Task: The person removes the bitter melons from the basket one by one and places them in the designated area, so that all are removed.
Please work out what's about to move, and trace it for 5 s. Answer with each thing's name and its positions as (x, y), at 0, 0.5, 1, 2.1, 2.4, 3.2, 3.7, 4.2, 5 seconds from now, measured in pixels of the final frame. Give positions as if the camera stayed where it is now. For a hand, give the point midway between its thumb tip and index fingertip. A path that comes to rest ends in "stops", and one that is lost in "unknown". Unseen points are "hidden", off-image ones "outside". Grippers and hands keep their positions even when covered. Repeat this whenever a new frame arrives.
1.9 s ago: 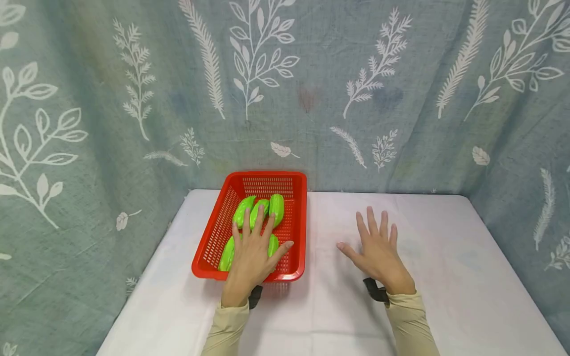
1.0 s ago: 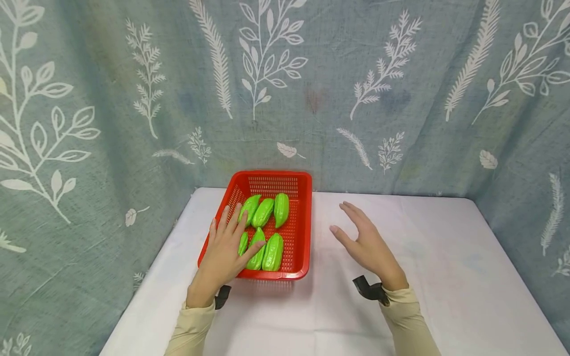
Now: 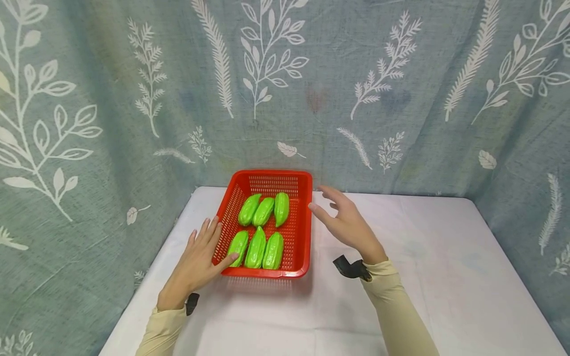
green bitter melon: (281, 208) (281, 208) (281, 208) (281, 208) (280, 209) (280, 209) (281, 209) (280, 208) (276, 197)
right hand: (302, 196) (292, 188) (280, 183) (274, 198) (272, 202) (269, 208) (270, 209) (269, 209) (265, 199)

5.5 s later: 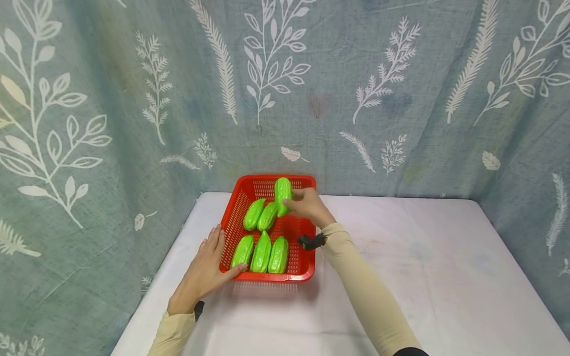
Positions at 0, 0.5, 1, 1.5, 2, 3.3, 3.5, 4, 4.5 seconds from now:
green bitter melon: (282, 196) (292, 195) (309, 194) (324, 196) (337, 205) (337, 225) stops
right hand: (276, 196) (287, 196) (304, 196) (318, 200) (333, 209) (332, 230) stops

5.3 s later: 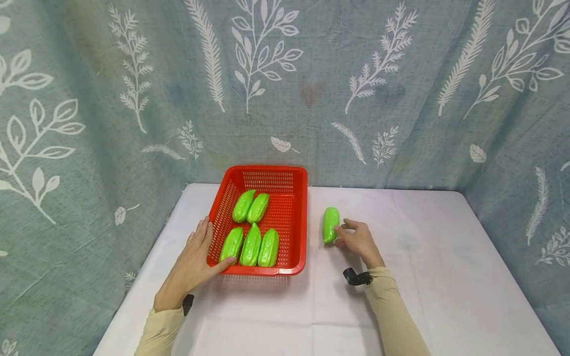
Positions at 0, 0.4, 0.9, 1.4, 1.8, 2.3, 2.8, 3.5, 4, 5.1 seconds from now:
right hand: (330, 223) (338, 218) (329, 205) (316, 197) (310, 196) (298, 195) (283, 198) (265, 204) (261, 213) (259, 228)

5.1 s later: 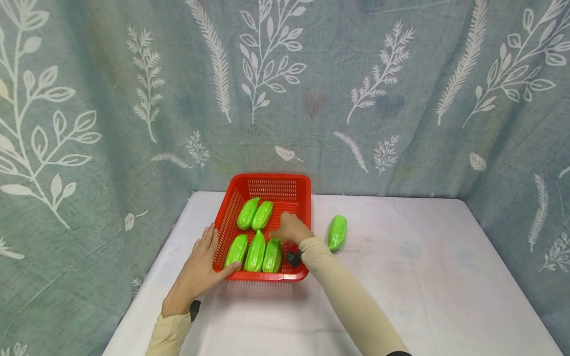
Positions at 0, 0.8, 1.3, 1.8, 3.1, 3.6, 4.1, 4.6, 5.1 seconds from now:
green bitter melon: (273, 255) (273, 257) (272, 255) (273, 252) (273, 237) (275, 231) (281, 224) (299, 215) (317, 211)
right hand: (264, 233) (262, 240) (262, 241) (264, 239) (261, 223) (265, 216) (273, 209) (292, 200) (311, 198)

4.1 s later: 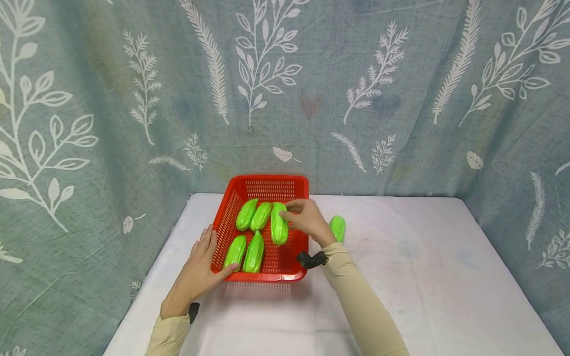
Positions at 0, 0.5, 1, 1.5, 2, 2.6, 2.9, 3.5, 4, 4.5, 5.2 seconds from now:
green bitter melon: (279, 224) (295, 215) (313, 211) (323, 211) (336, 213) (349, 216) (351, 221) (353, 231) (351, 233) (347, 233) (344, 233)
right hand: (271, 210) (289, 200) (308, 198) (318, 199) (331, 200) (345, 206) (348, 210) (348, 220) (346, 222) (341, 222) (339, 222)

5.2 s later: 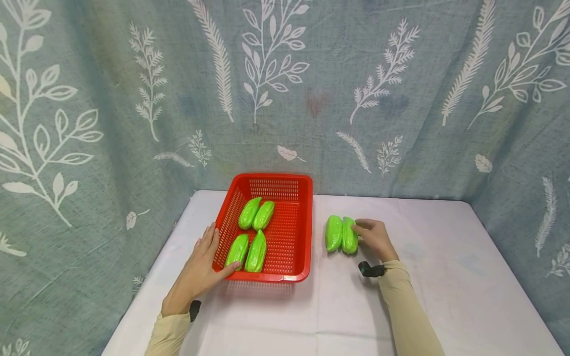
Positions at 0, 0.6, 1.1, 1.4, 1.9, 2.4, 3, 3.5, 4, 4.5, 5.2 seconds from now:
right hand: (343, 223) (349, 221) (349, 214) (342, 209) (322, 207) (294, 203) (268, 212) (261, 221) (260, 232) (258, 237) (254, 242)

